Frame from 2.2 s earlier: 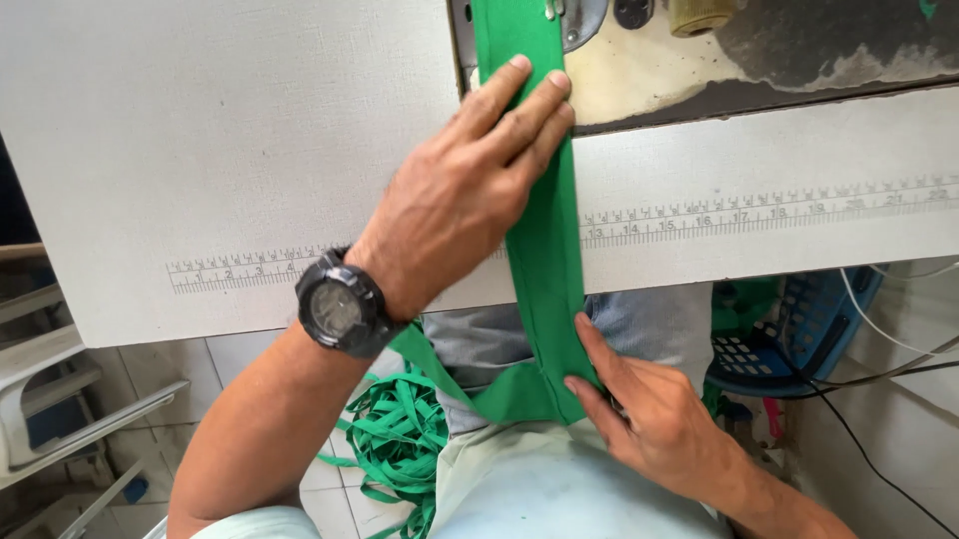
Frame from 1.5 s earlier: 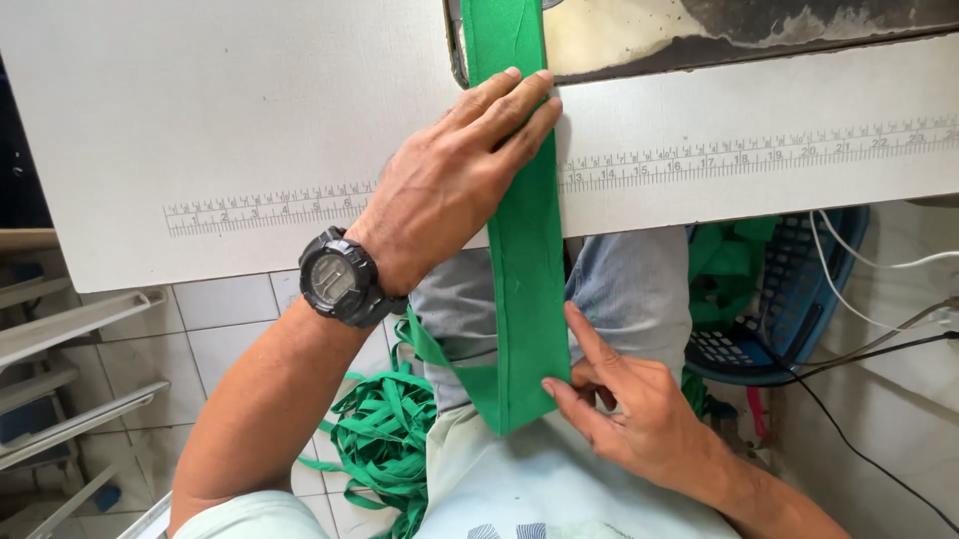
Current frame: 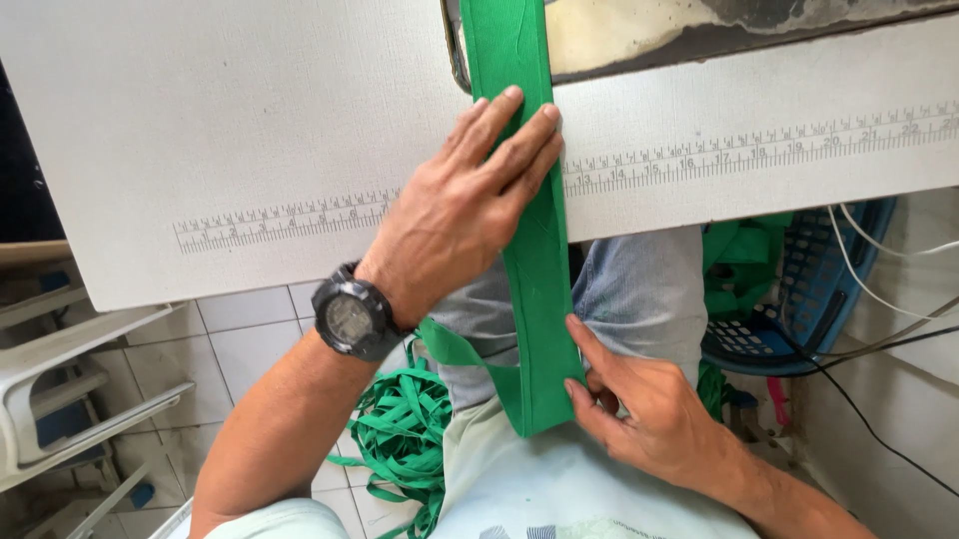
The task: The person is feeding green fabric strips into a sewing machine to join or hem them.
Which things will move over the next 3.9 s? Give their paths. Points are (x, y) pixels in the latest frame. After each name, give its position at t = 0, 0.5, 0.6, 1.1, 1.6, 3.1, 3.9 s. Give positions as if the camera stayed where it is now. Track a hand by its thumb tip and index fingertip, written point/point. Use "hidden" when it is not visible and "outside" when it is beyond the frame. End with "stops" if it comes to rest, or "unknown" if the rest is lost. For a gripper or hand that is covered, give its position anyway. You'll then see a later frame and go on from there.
wide green fabric strip: (538, 255) (538, 221) (536, 209) (538, 196) (543, 244) (528, 170) (552, 241)
left hand: (515, 183)/(562, 136) (517, 136)/(557, 89) (511, 119)/(557, 67) (535, 108)/(570, 61) (502, 161)/(560, 129) (501, 74)/(548, 24) (515, 172)/(568, 137)
right hand: (572, 386)/(574, 324) (573, 353)/(578, 285) (575, 338)/(580, 270) (559, 302)/(575, 216) (580, 361)/(585, 317) (557, 271)/(567, 210) (576, 366)/(593, 315)

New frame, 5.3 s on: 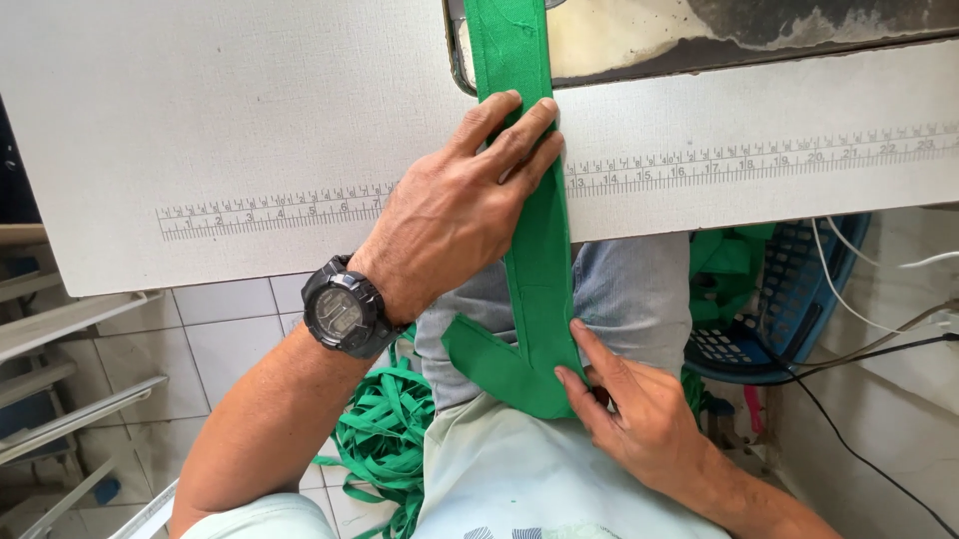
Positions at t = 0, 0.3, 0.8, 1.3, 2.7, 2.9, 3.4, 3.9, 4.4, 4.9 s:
wide green fabric strip: (541, 237) (541, 225) (530, 175) (536, 234) (530, 180) (525, 156) (535, 232) (535, 216) (542, 208) (537, 165)
left hand: (518, 178)/(558, 136) (519, 178)/(556, 130) (517, 80)/(556, 31) (528, 163)/(568, 118) (518, 102)/(556, 51) (514, 64)/(553, 13) (526, 167)/(569, 120) (501, 169)/(553, 134) (522, 180)/(555, 134) (521, 121)/(552, 72)
right hand: (563, 377)/(580, 328) (567, 377)/(581, 325) (559, 301)/(565, 249) (551, 367)/(567, 295) (555, 311)/(564, 253) (550, 283)/(559, 220) (556, 367)/(562, 315) (557, 362)/(565, 314) (565, 366)/(577, 317) (562, 320)/(569, 267)

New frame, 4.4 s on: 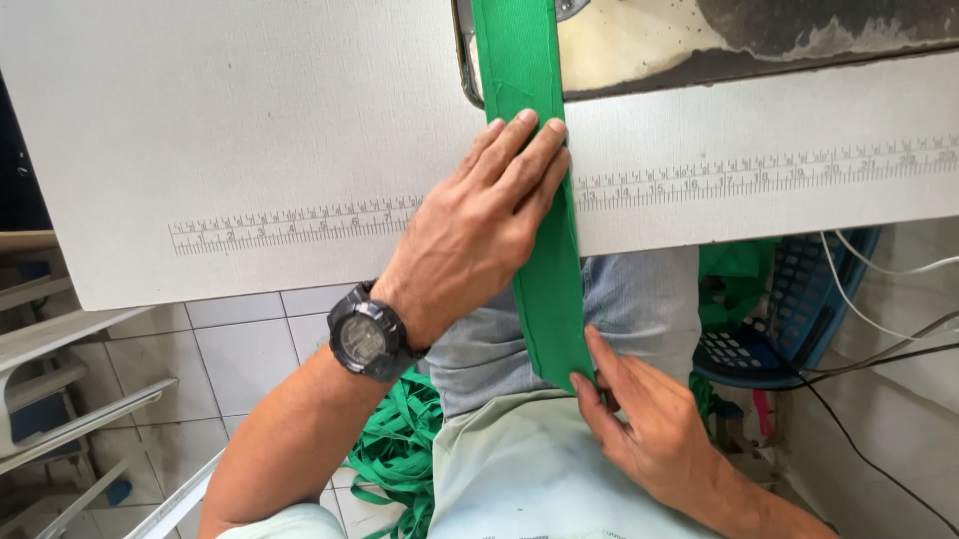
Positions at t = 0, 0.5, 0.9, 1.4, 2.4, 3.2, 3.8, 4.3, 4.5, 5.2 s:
wide green fabric strip: (554, 225) (549, 182) (531, 154) (550, 232) (556, 218) (542, 163) (559, 210) (563, 213) (568, 213) (537, 158)
left hand: (535, 198)/(568, 151) (533, 139)/(565, 89) (522, 55)/(545, 12) (543, 180)/(572, 138) (535, 192)/(568, 151) (512, 93)/(562, 51) (540, 185)/(582, 142) (549, 194)/(588, 154) (553, 195)/(588, 156) (537, 197)/(578, 159)
right hand: (577, 381)/(590, 333) (574, 336)/(582, 284) (567, 280)/(572, 220) (572, 369)/(580, 309) (578, 372)/(588, 318) (567, 288)/(575, 223) (587, 303)/(585, 263) (592, 302)/(594, 256) (597, 298)/(598, 253) (578, 301)/(577, 259)

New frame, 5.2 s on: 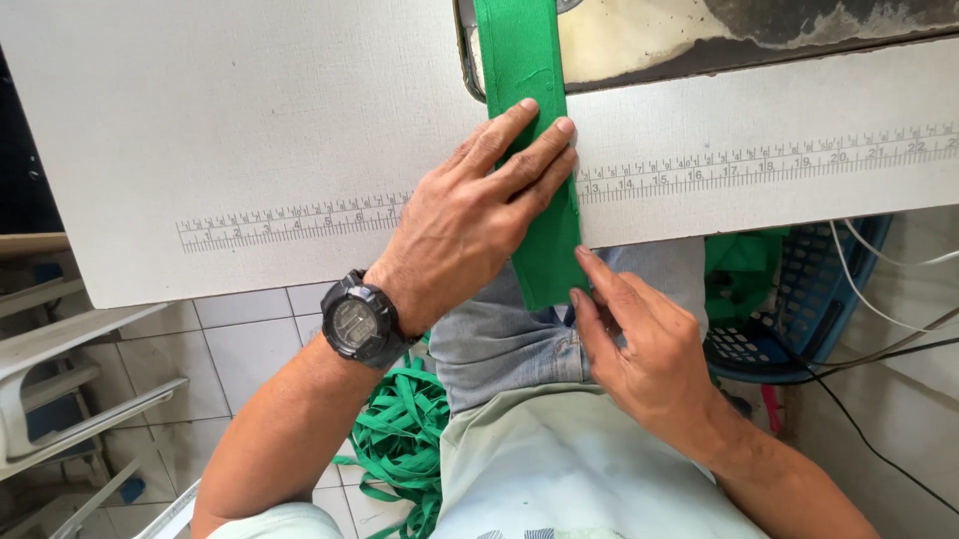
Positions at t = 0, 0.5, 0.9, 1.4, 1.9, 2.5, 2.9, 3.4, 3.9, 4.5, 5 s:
wide green fabric strip: (536, 150) (532, 95) (539, 108) (521, 53) (521, 54) (520, 66) (526, 57) (522, 16) (527, 19) (522, 12) (517, 10)
left hand: (537, 189)/(578, 150) (540, 151)/(573, 108) (530, 81)/(567, 27) (536, 132)/(567, 86) (530, 130)/(568, 88) (514, 127)/(566, 95) (528, 130)/(565, 94) (529, 86)/(559, 36) (530, 89)/(563, 53) (502, 90)/(562, 67) (507, 87)/(555, 46)
right hand: (579, 292)/(578, 250) (576, 264)/(572, 213) (558, 194)/(553, 139) (560, 164)/(563, 140) (570, 161)/(563, 134) (569, 164)/(561, 149) (569, 165)/(563, 152) (557, 113)/(556, 109) (584, 130)/(586, 103) (576, 124)/(563, 107) (575, 130)/(567, 115)

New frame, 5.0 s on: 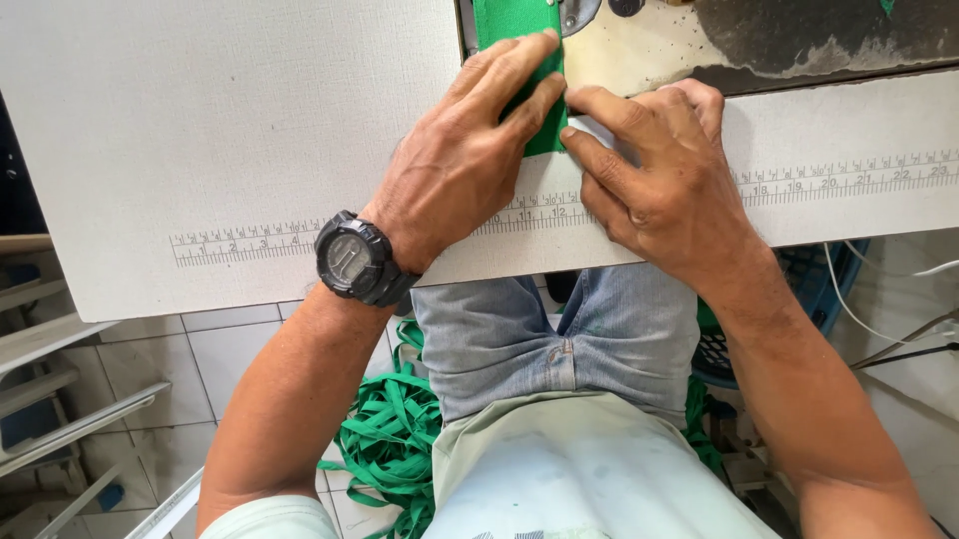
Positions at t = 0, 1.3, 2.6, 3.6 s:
wide green fabric strip: (524, 30) (544, 76) (539, 61) (522, 9)
left hand: (512, 104)/(561, 67) (541, 93)/(568, 46) (549, 111)/(576, 70) (534, 131)/(562, 92)
right hand: (579, 149)/(572, 135) (578, 123)/(581, 126) (596, 148)/(574, 130) (585, 156)/(568, 130)

